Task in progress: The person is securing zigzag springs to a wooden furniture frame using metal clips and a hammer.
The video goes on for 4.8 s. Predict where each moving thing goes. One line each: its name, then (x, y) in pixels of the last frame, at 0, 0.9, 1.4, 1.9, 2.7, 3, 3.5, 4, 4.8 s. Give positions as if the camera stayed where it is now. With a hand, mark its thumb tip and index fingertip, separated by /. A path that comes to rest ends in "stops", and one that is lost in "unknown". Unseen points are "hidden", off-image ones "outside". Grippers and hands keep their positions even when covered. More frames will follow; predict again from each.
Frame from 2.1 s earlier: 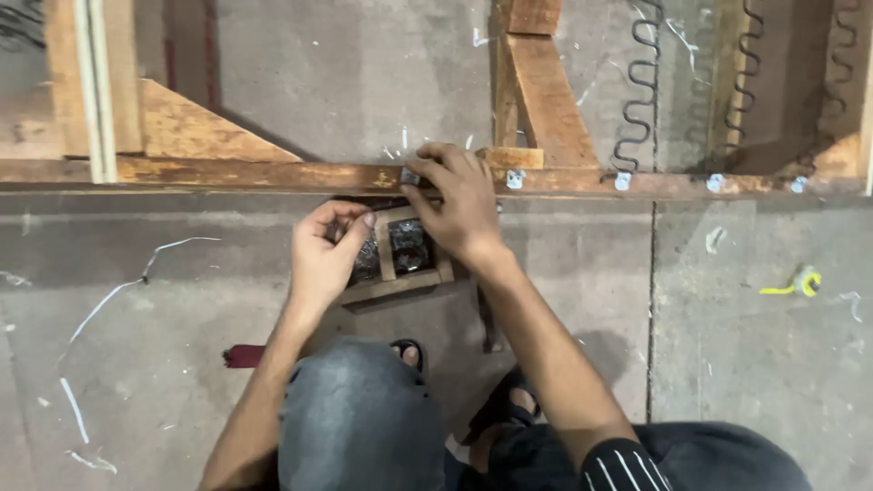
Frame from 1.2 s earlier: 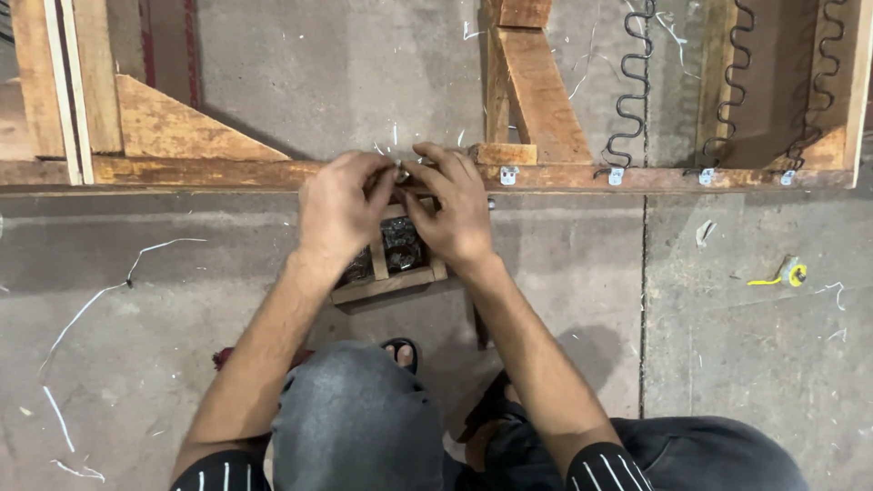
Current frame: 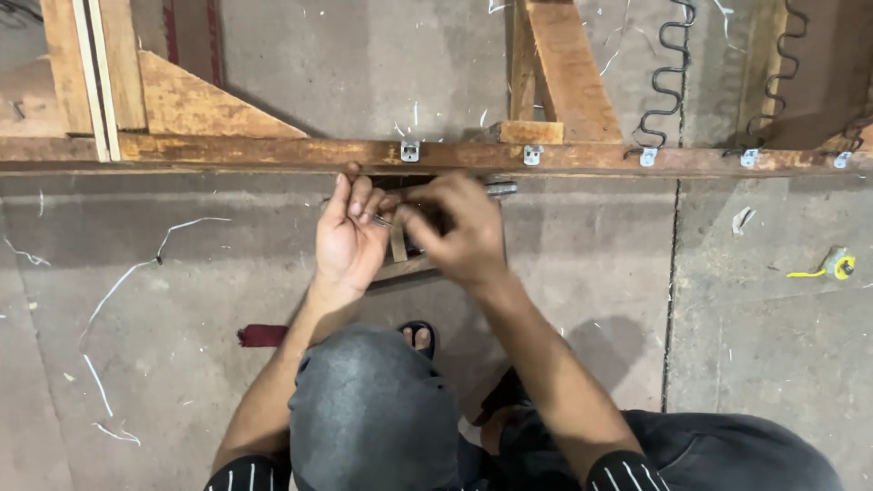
hammer with wooden handle: (502, 225) (502, 225) (502, 225) (502, 225) (508, 242) (518, 285) (493, 277) (471, 252) (467, 254)
left hand: (340, 175)/(354, 170) (394, 187)/(396, 179) (405, 152)/(413, 142) (410, 152)/(415, 141) (419, 158)/(419, 146) (424, 162)/(424, 152) (425, 161)/(425, 151) (402, 143)/(407, 133) (400, 140)/(408, 142)
right hand: (409, 205)/(419, 195) (434, 190)/(439, 177) (437, 164)/(426, 133) (436, 164)/(425, 132) (505, 275)/(523, 270) (521, 323)/(512, 327) (501, 326)/(493, 333) (515, 295)/(495, 308) (490, 289)/(480, 305)

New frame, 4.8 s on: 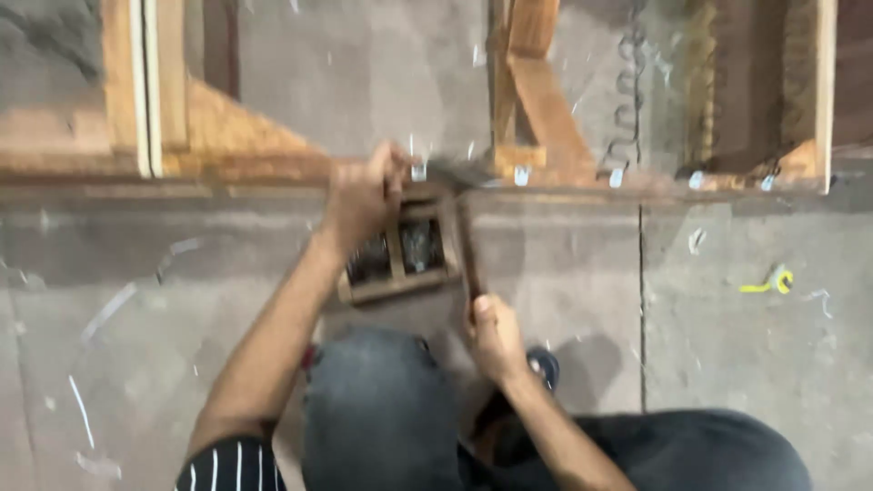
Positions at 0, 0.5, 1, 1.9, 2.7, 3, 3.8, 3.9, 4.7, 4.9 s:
hammer with wooden handle: (467, 245) (477, 266) (473, 261) (458, 247) stops
small metal spring clip: hidden hidden hidden (412, 244) (289, 164) (272, 158) (276, 165) (276, 165) (273, 149) (274, 149)
left hand: (396, 161)/(404, 162) (385, 199)/(382, 193) (405, 257)/(404, 258) (407, 245)/(402, 239) (278, 155)/(277, 150) (230, 206)/(238, 207) (298, 227)/(305, 217) (295, 224)/(292, 214) (263, 155)/(255, 145) (263, 158)/(255, 146)
right hand: (479, 293)/(469, 311) (486, 305)/(488, 312) (479, 280)/(492, 270) (431, 244)/(427, 233) (279, 172)/(278, 145) (267, 179)/(275, 145) (324, 221)/(324, 219) (313, 216)/(313, 214) (281, 151)/(272, 134) (278, 155)/(271, 134)

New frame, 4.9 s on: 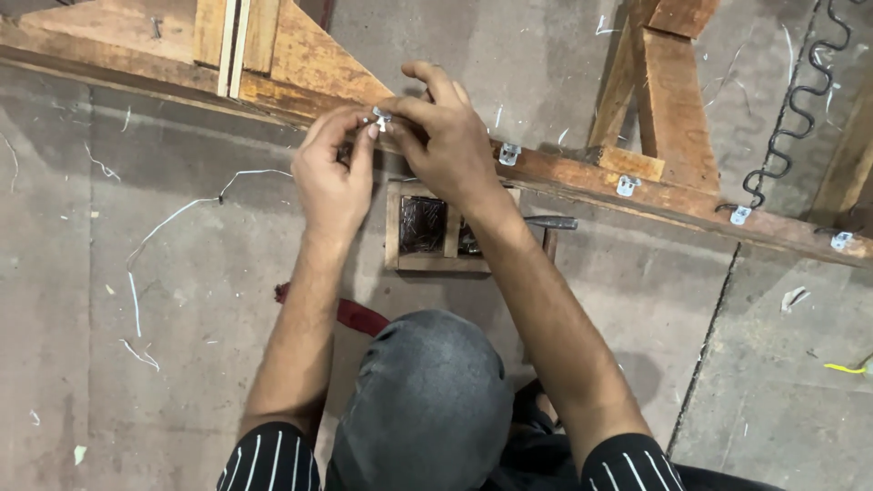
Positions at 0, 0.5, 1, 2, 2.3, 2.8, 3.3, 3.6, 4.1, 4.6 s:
hammer with wooden handle: (550, 245) (550, 245) (560, 265) (419, 215) (440, 193) (427, 199) (429, 199) (426, 206) (443, 194) (513, 272)
small metal spring clip: (382, 121) (376, 116) (378, 118) (371, 126) (323, 152) stops
left hand: (369, 128)/(365, 113) (363, 127)/(359, 115) (369, 126)/(367, 115) (373, 141)/(376, 125) (347, 97)/(368, 50) (363, 105)/(388, 78) (363, 108)/(389, 87) (360, 100)/(388, 80) (360, 104)/(388, 85) (347, 123)/(370, 105)
right hand: (383, 127)/(383, 104) (472, 210)/(478, 205) (558, 300)/(573, 294) (470, 259)/(476, 266) (491, 261)/(497, 275) (489, 278)/(493, 281) (483, 248)/(493, 257) (472, 250)/(476, 245) (482, 234)/(485, 238) (548, 299)/(565, 299)

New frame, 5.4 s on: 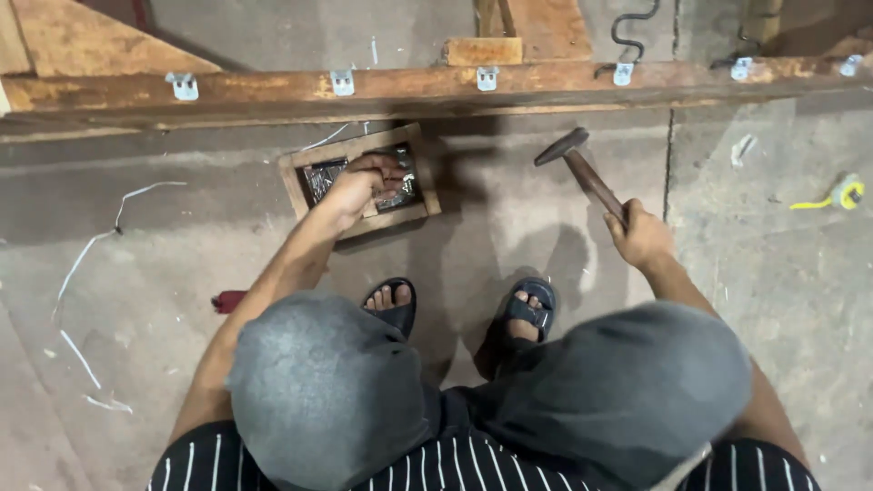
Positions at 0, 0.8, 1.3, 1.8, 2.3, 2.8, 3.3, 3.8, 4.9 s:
hammer with wooden handle: (591, 181) (539, 177) (602, 194) stops
red cloth strap: (231, 301) (205, 325) (404, 182) (704, 106) (619, 118) (597, 132) (600, 144) (610, 76) outside
wooden two-compartment hardware box: (359, 184) (359, 184) (359, 184) (359, 184) (235, 180) outside stops
left hand: (383, 185)/(396, 164) (216, 337)/(203, 303) (375, 184)/(384, 178) (489, 71)/(468, 64) (294, 209)/(317, 183) (342, 136)/(304, 151) outside outside outside
right hand: (606, 216)/(625, 213) (574, 208)/(579, 192) (511, 231)/(456, 192) (715, 36)/(698, 33) (614, 95)/(619, 70) (598, 97)/(607, 77) (591, 113)/(608, 95) (601, 46)/(597, 16) outside

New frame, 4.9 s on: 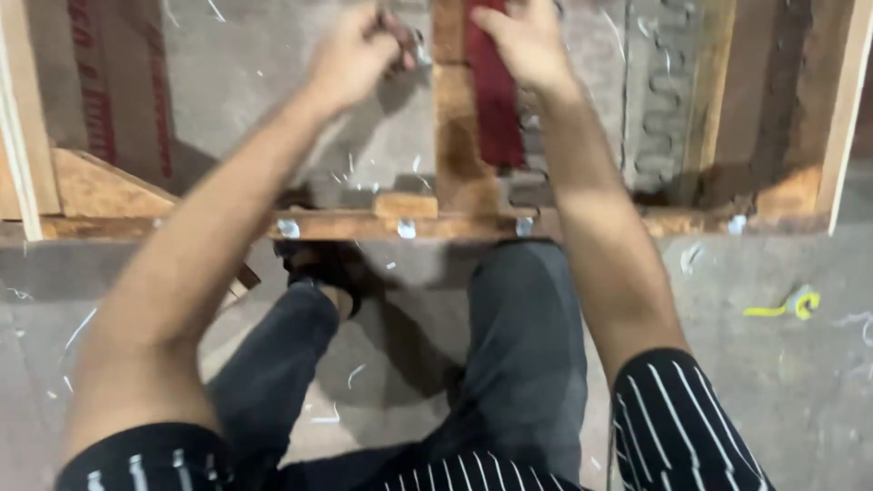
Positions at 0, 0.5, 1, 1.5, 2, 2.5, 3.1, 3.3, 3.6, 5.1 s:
red cloth strap: (495, 95) (420, 90) (395, 90) (379, 68) (369, 86) (315, 48) (486, 160) (473, 222) (453, 170) (400, 39)
zigzag metal spring: (402, 38) (382, 30) (389, 20) (379, 21) (377, 11) outside outside outside outside outside
left hand: (391, 41)/(401, 39) (373, 30)/(392, 24) (366, 28)/(383, 20) (352, 57)/(374, 20) (350, 95)/(344, 96) (357, 150)/(354, 140) (373, 27)/outside outside outside outside
right hand: (481, 5)/outside (403, 35)/(399, 30) (394, 43)/(387, 25) (372, 74)/(361, 47) (364, 66)/(386, 50) (352, 54)/(336, 77) (476, 181)/(481, 155) (472, 236)/(491, 197) (475, 136)/(475, 113) (414, 19)/(407, 3)

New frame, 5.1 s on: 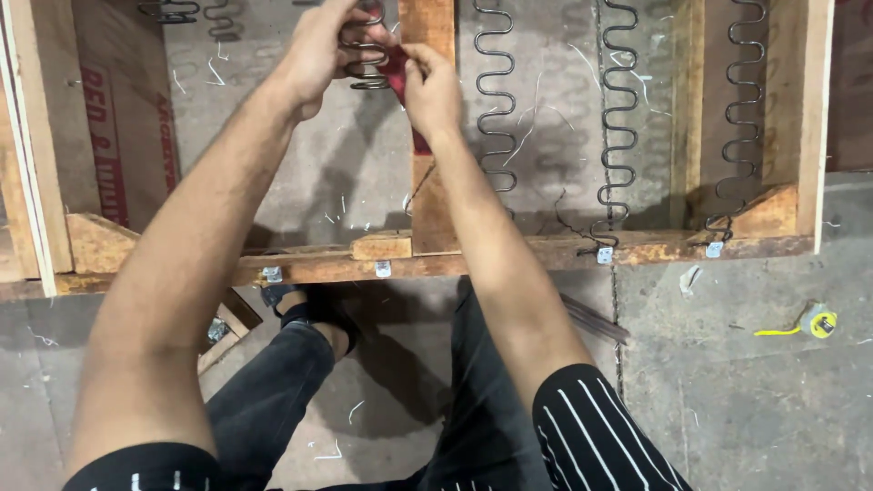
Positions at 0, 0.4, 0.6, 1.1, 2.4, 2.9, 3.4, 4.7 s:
red cloth strap: (400, 79) (397, 89) (374, 133) (377, 144) (330, 141) (342, 131) (349, 192) (341, 218)
zigzag metal spring: (366, 48) (365, 42) (366, 46) (365, 44) (330, 62) (341, 58) (352, 129) (318, 142)
left hand: outside/(373, 20) outside/(377, 24) outside/(380, 25) (336, 79)/(345, 57) (320, 110)/(338, 124) (341, 135)/(345, 153) (344, 194)/(365, 219) (335, 235)/(353, 250)
right hand: (410, 60)/(404, 47) (408, 74)/(406, 60) (366, 100)/(358, 78) (366, 96)/(357, 96) (377, 130)/(366, 121) (334, 42)/(341, 73) (341, 66)/(343, 93) (377, 87)/(369, 100)

